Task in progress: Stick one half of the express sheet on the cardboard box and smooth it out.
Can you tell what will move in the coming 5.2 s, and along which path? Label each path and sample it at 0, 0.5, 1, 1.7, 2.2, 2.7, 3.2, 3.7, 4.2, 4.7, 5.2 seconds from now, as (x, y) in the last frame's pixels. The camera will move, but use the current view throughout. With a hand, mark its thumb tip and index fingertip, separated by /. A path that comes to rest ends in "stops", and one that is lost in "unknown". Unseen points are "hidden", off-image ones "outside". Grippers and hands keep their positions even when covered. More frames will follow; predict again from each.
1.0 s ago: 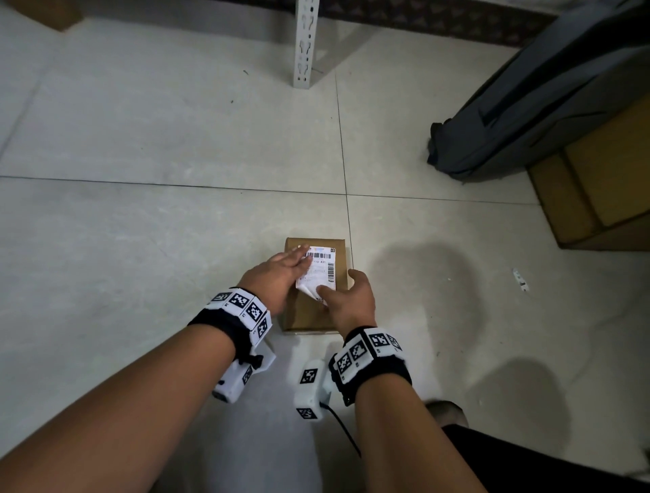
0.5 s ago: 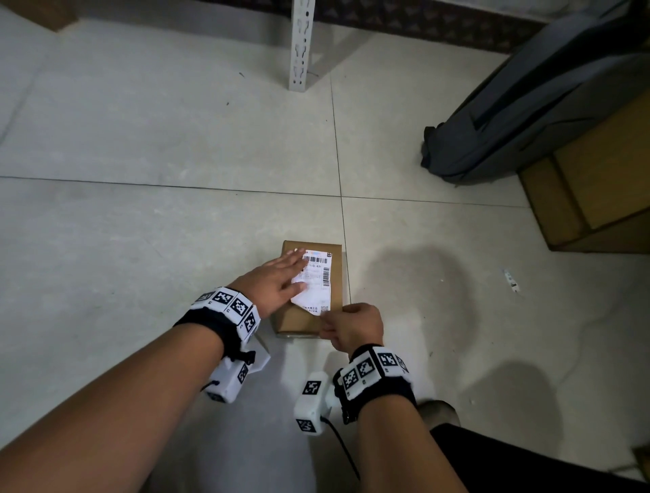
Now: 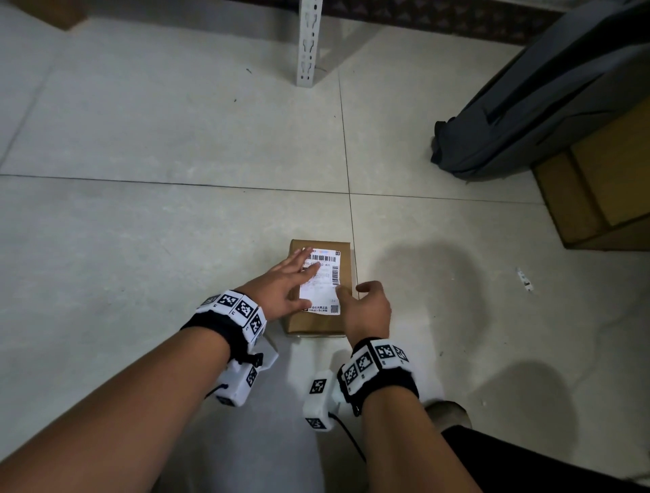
small brown cardboard box: (319, 288) (322, 291) (322, 293) (320, 290) (318, 290) (317, 300) (311, 300) (309, 312) (312, 306) (321, 287) (328, 282)
white express label sheet: (321, 282) (324, 286) (323, 288) (326, 272) (321, 274) (322, 270) (317, 276) (325, 281) (331, 270) (326, 266) (333, 266)
left hand: (309, 303)/(318, 260) (311, 308)/(322, 267) (318, 320)/(318, 291) (309, 292)/(310, 278) (313, 293)/(303, 293) (312, 277)/(303, 283) (311, 294)/(302, 298) (318, 284)/(315, 294) (311, 272)/(306, 277) (311, 305)/(305, 301) (318, 307)/(330, 282)
right hand: (341, 285)/(356, 290) (332, 291)/(346, 294) (343, 307)/(340, 308) (346, 295)/(345, 289) (338, 301)/(343, 296) (347, 306)/(341, 304) (341, 306)/(338, 302) (335, 305)/(335, 314) (337, 293)/(341, 293) (342, 266)/(333, 273) (352, 269)/(335, 272)

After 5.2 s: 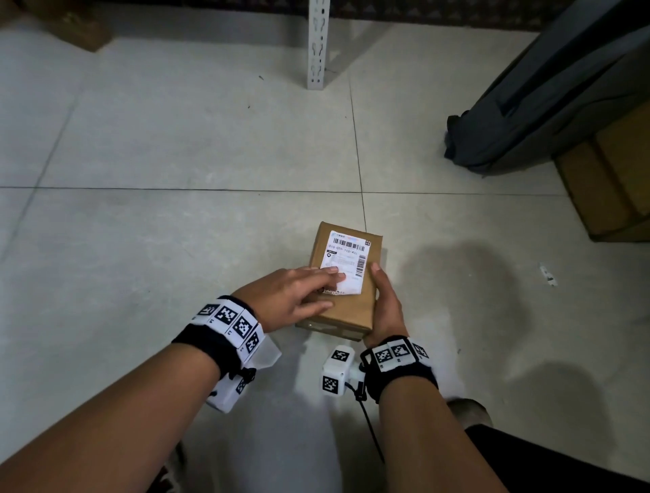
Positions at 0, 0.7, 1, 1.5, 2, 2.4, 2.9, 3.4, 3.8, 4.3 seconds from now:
small brown cardboard box: (340, 280) (343, 268) (336, 268) (318, 272) (325, 271) (332, 296) (332, 300) (329, 313) (313, 295) (304, 273)
white express label sheet: (344, 263) (346, 257) (338, 259) (319, 260) (325, 264) (333, 294) (334, 298) (328, 308) (311, 289) (301, 269)
left hand: (330, 304)/(342, 279) (320, 258)/(316, 253) (319, 272)/(310, 252) (314, 278)/(312, 264) (313, 283)/(314, 258) (316, 313)/(312, 265) (315, 334)/(319, 279) (316, 255)/(321, 279) (293, 236)/(304, 265) (295, 230)/(302, 247)
right hand: (364, 266)/(348, 270) (372, 263)/(352, 262) (359, 262)/(340, 262) (326, 297)/(328, 262) (325, 312)/(331, 264) (344, 258)/(337, 267) (359, 248)/(333, 270) (355, 257)/(333, 279) (322, 316)/(318, 282) (316, 319)/(316, 277)

